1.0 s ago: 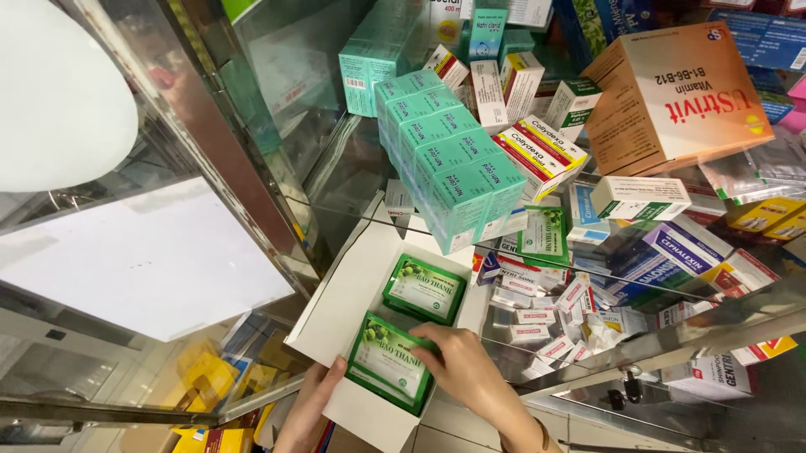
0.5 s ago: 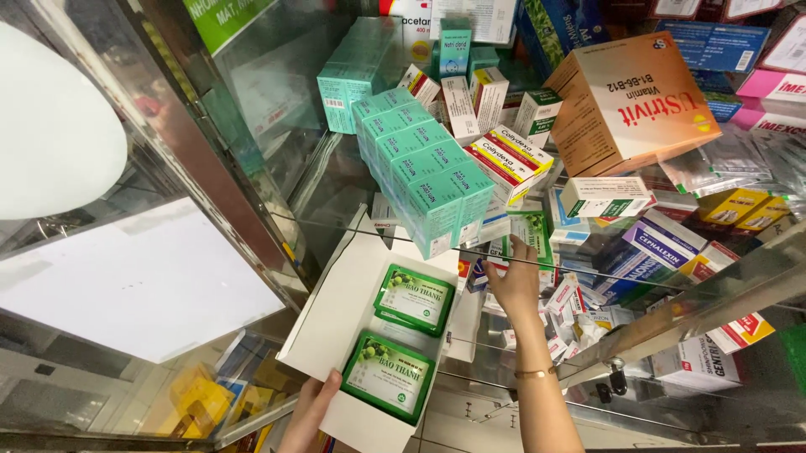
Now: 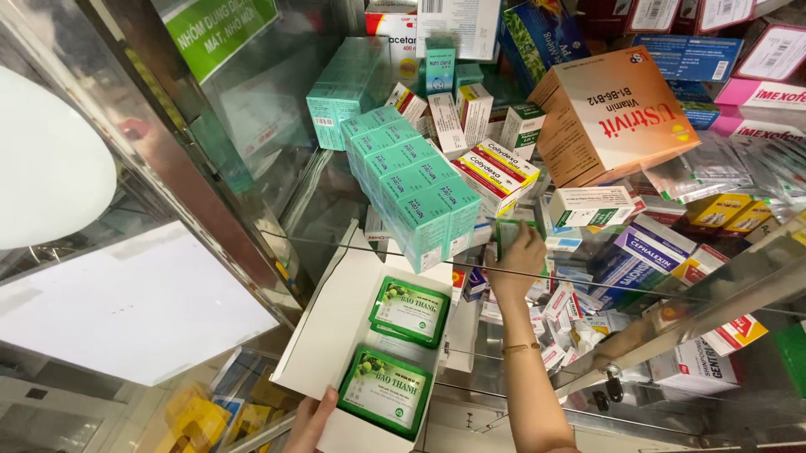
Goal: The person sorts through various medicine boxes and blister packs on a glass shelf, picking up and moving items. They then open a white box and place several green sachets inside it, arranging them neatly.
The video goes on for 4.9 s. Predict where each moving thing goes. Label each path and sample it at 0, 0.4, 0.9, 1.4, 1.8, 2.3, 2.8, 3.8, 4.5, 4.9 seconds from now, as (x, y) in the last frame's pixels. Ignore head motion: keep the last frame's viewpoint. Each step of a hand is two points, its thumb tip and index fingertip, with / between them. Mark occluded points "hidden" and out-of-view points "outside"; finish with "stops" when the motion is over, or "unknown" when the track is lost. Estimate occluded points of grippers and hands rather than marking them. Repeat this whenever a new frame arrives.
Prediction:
green sachet: (514, 239) (518, 239) (412, 321) (407, 303) stops
green sachet: hidden (513, 251) (513, 251) (513, 251) (514, 245) (524, 240) (382, 338) (396, 346) hidden hidden
green sachet: hidden hidden hidden hidden hidden (501, 254) (501, 254) (507, 260) (517, 285) (519, 281)
right hand: (483, 253)/(516, 222) (514, 257)/(523, 235) (442, 333)/(423, 315) (420, 341)/(413, 301) (500, 262)/(530, 235) (532, 268)/(534, 255) (412, 355)/(403, 333) (476, 292)/(500, 253) (490, 313)/(501, 270) (526, 302)/(532, 278)

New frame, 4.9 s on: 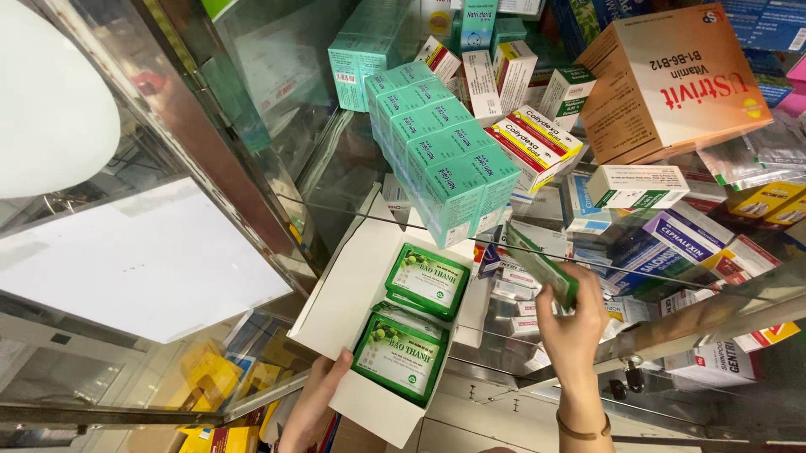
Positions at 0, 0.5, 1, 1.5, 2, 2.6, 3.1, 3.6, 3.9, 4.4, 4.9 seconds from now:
white and green Bao Thanh box: (393, 322) (399, 320) (400, 316) (413, 303) (427, 293) (444, 294) (440, 303) (434, 296) (435, 294) (431, 296) (428, 293)
green sachet: (427, 279) (429, 274) (432, 272) (444, 269) (460, 276) (479, 281) hidden hidden hidden hidden hidden
green sachet: (542, 264) (404, 302) (405, 309) hidden hidden hidden hidden hidden hidden hidden hidden
left hand: (345, 349)/(339, 361) (348, 347)/(342, 359) (348, 341)/(353, 344) (382, 356)/(354, 321) (382, 319)/(367, 298) (425, 357)/(388, 301) (434, 365)/(425, 339) (423, 360)/(430, 345) (433, 368)/(431, 343) (425, 360)/(425, 341) (422, 360)/(421, 342)
right hand: (545, 286)/(555, 262) (425, 314)/(421, 293) (428, 315)/(428, 305) (501, 248)/(483, 240) (498, 271)/(492, 259) (530, 267)/(497, 263) (508, 269)/(506, 252) (499, 270)/(501, 248) (503, 275)/(503, 249) (498, 282)/(496, 264) (497, 278)/(493, 261)

